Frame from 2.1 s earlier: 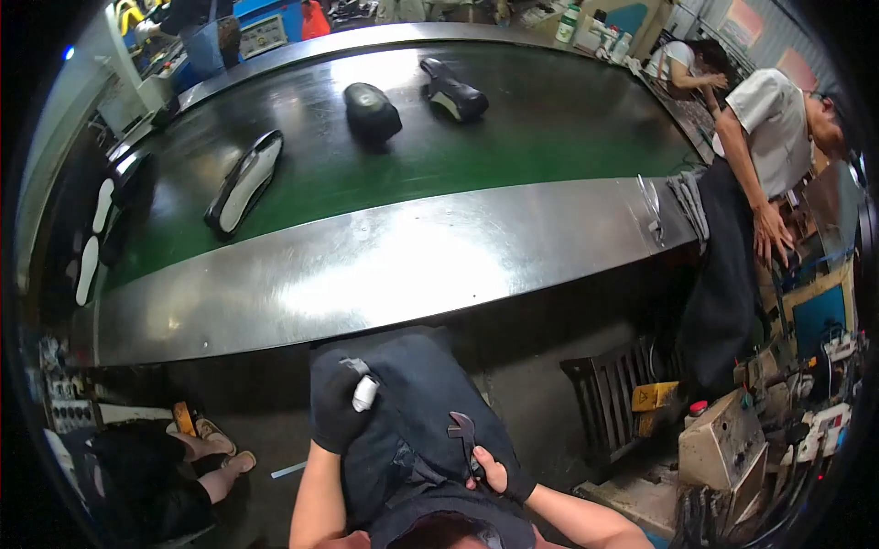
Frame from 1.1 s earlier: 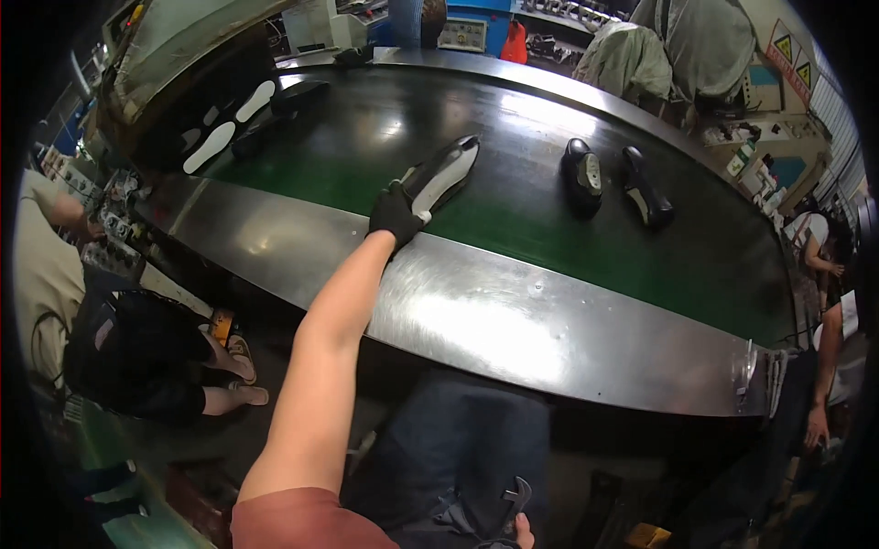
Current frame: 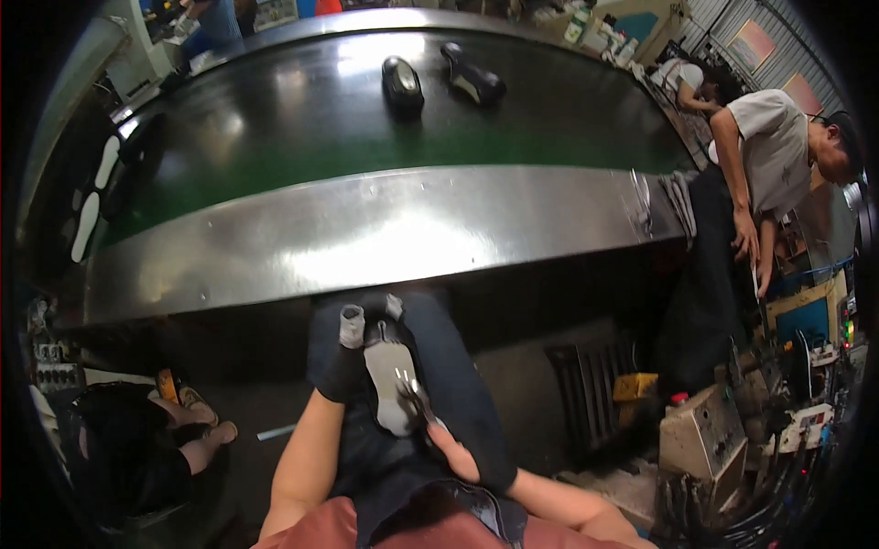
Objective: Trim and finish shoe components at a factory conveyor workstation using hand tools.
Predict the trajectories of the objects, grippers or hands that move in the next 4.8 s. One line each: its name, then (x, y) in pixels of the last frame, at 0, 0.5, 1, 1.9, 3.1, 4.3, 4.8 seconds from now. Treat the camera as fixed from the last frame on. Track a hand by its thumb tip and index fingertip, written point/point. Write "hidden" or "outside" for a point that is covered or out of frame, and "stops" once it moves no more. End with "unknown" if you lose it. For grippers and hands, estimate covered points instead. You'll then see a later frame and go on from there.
metal lasting pliers: (418, 405) (402, 387) (418, 396) hidden (428, 356) (409, 413) (437, 429)
black shoe with white insole: (390, 373) (391, 372) (389, 364) (393, 423) (400, 362) (392, 349) (403, 360)
left hand: (355, 314)/(397, 313) (357, 339)/(394, 332) (377, 358)/(403, 342) (421, 448)/(420, 421) (403, 391)/(387, 366) (419, 409)/(383, 359) (420, 439)/(377, 405)
right hand: (433, 424)/(427, 416) (403, 411)/(407, 419) (429, 411)/(414, 440) (449, 523)/(440, 497) (442, 359)/(437, 378) (438, 422)/(459, 398) (453, 439)/(468, 439)

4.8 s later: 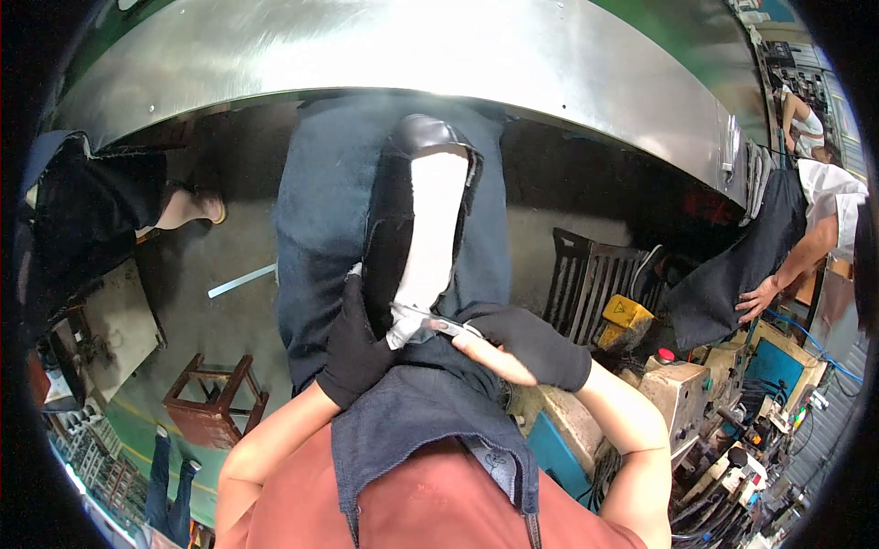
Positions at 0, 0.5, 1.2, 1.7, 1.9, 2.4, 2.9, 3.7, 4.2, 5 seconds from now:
metal lasting pliers: (439, 324) (458, 320) (431, 359) (445, 336) (364, 448) (415, 371) (493, 339) (450, 278) (380, 336) (462, 259)
black shoe with white insole: (423, 222) (422, 219) (422, 220) (423, 219) (425, 221) (430, 223) (269, 257) (416, 204) (388, 196) (414, 203)
left hand: (412, 326)/(362, 266) (416, 277)/(399, 247) (403, 299)/(384, 268) (410, 308)/(380, 265) (423, 318)/(385, 264) (411, 332)/(386, 275) (283, 262)/(239, 183) (375, 261)/(411, 240) (372, 238)/(370, 207) (405, 234)/(370, 193)
right hand: (460, 347)/(476, 346) (487, 344)/(504, 331) (454, 384)/(473, 372) (465, 371)/(486, 357) (406, 426)/(426, 396) (430, 371)/(454, 350) (485, 367)/(495, 367) (469, 299)/(493, 291) (426, 332)/(445, 309) (498, 288)/(523, 268)

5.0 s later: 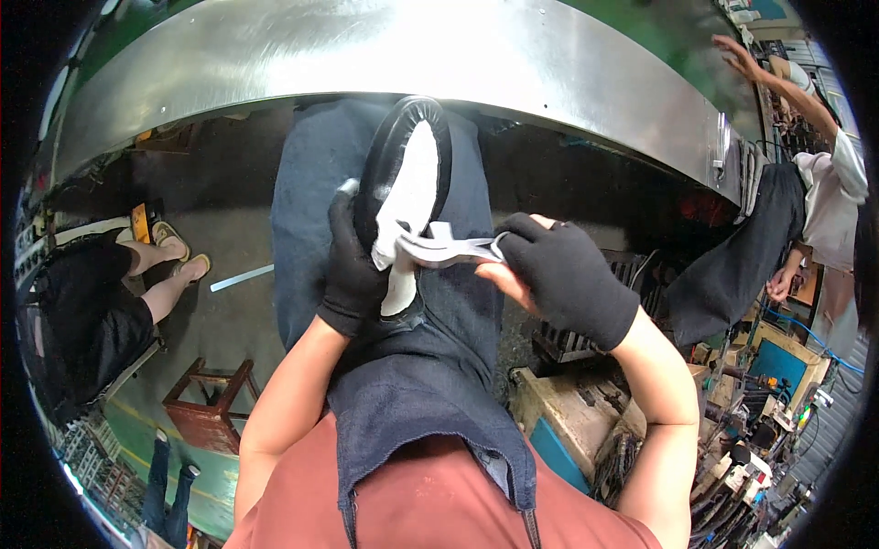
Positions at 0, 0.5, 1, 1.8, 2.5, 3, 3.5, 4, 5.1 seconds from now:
metal lasting pliers: (450, 248) (411, 275) (433, 247) (438, 236) (411, 317) (481, 205) (454, 193) (506, 235) (471, 241)
black shoe with white insole: (407, 199) (399, 196) (385, 180) (380, 186) (403, 172) (404, 193) (410, 190) (367, 202) outside
left hand: (398, 228)/(366, 190) (407, 291)/(365, 233) (388, 237)/(371, 208) (352, 193)/(380, 175) (421, 266)/(394, 186) (407, 191)/(392, 164) (433, 258)/(403, 188) (377, 235)/(370, 209) (294, 164)/(291, 160)
right hand: (484, 276)/(509, 259) (435, 289)/(465, 271) (462, 262)/(495, 254) (460, 252)/(468, 258) (454, 308)/(470, 274) (504, 261)/(511, 277) (478, 227)/(492, 242) (482, 258)/(470, 280) (466, 263)/(452, 276)

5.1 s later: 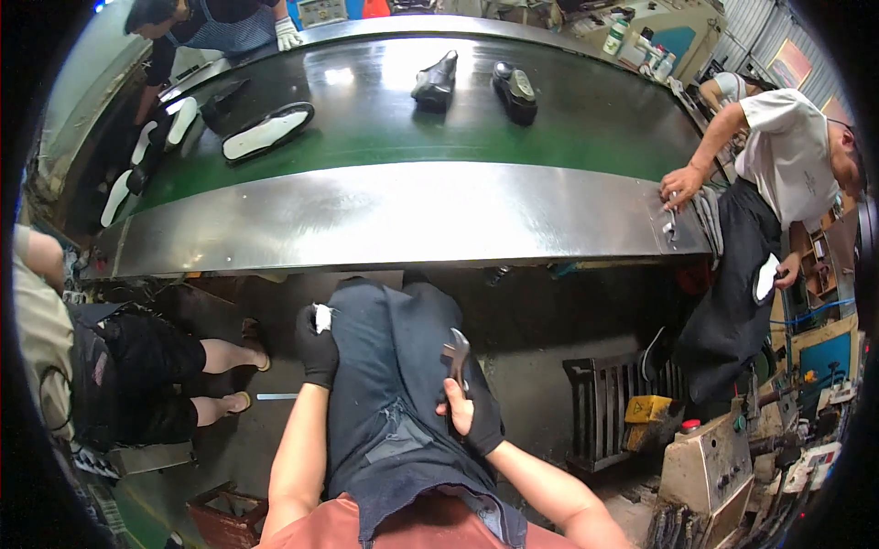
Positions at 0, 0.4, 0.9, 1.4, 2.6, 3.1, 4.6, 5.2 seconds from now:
metal lasting pliers: (456, 364) (488, 350) (475, 348) (480, 335) (607, 527) (537, 351) hidden (397, 369)
black shoe with white insole: (268, 132) (268, 132) (272, 136) (280, 125) (365, 343) (374, 340) (361, 354) (361, 342)
left hand: (325, 315)/(323, 311) (306, 253)/(298, 247) (269, 140)/(247, 142) (271, 150)/(268, 154) (386, 280)/(401, 276) (399, 290)/(399, 272) (370, 393)/(393, 377) (355, 343)/(363, 325)
right hand: (452, 378)/(448, 394) (496, 348)/(474, 373) (497, 336)/(474, 368) (489, 320)/(467, 350) unknown

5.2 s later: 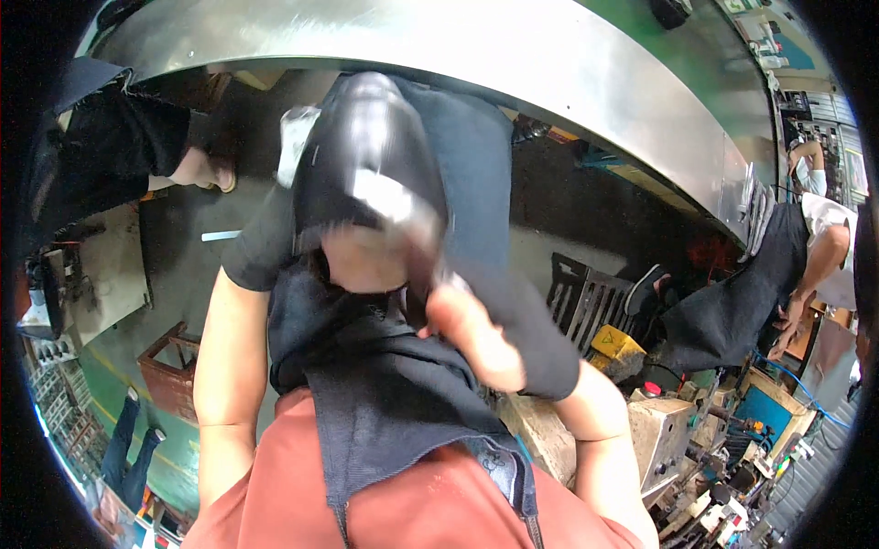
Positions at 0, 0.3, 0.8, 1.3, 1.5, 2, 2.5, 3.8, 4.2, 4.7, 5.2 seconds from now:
metal lasting pliers: (416, 240) (465, 161) (437, 205) (439, 154) (443, 244) (468, 220) (445, 228) (457, 251) (447, 272) (479, 225) (516, 229)
black shoe with white insole: (368, 185) (409, 203) (422, 193) (419, 202) (425, 201) (438, 192) (435, 199) (454, 172) (428, 166) (441, 186) (463, 187)
left hand: (352, 180)/(368, 153) (395, 206)/(373, 156) (411, 212)/(381, 157) (415, 184)/(388, 139) (400, 269)/(365, 205) (414, 244)/(384, 200) (415, 294)/(368, 219) (431, 219)/(392, 180) (414, 211)/(374, 161) (390, 155)/(425, 165) (456, 192)/(419, 149)
right hand: (427, 300)/(409, 296) (489, 156)/(453, 192) (451, 225)/(480, 225) (462, 230)/(495, 226) (455, 271)/(464, 278) (476, 267)/(488, 290) (455, 265)/(463, 276) (480, 268)/(496, 265) (471, 304)/(508, 291) (491, 253)/(471, 268) (536, 265)/(557, 257)

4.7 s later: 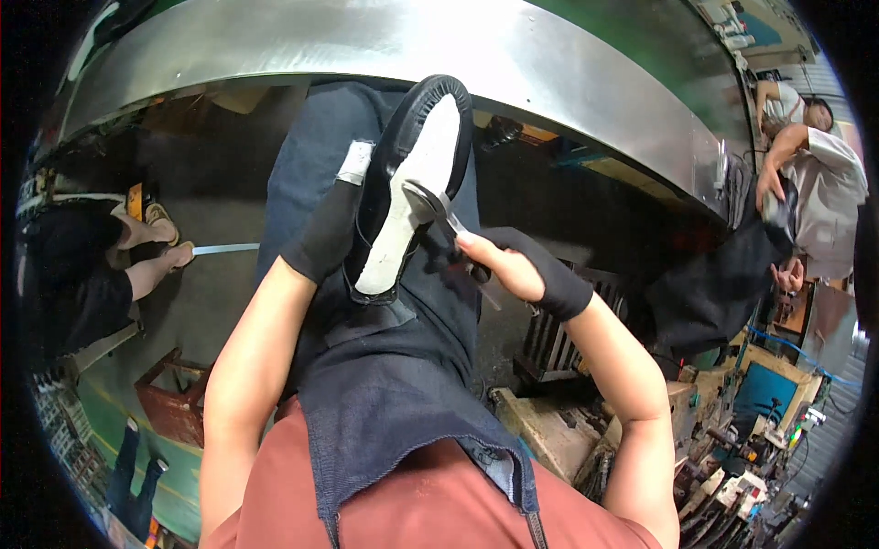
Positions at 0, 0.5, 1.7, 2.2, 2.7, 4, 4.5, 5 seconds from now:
metal lasting pliers: (442, 215) (479, 216) (447, 192) (455, 255) (441, 271) (441, 196) (468, 257) (404, 186)
black shoe with white insole: (409, 188) (430, 188) (418, 193) outside outside stops
black shoe with white insole: hidden hidden hidden outside outside outside (228, 201) (362, 206)
left hand: (353, 159)/(389, 167) (419, 189)/(382, 153) (422, 233)/(381, 144) (482, 0)/outside (360, 136)/(357, 108) outside (295, 182)/(295, 107) (339, 57)/(394, 99)
right hand: (456, 240)/(441, 259) (502, 248)/(523, 238) (466, 226)/(477, 233) (464, 266)/(440, 291) (446, 284)/(431, 310) (448, 204)/(436, 222) (476, 276)/(444, 308) (426, 202)/(383, 230)

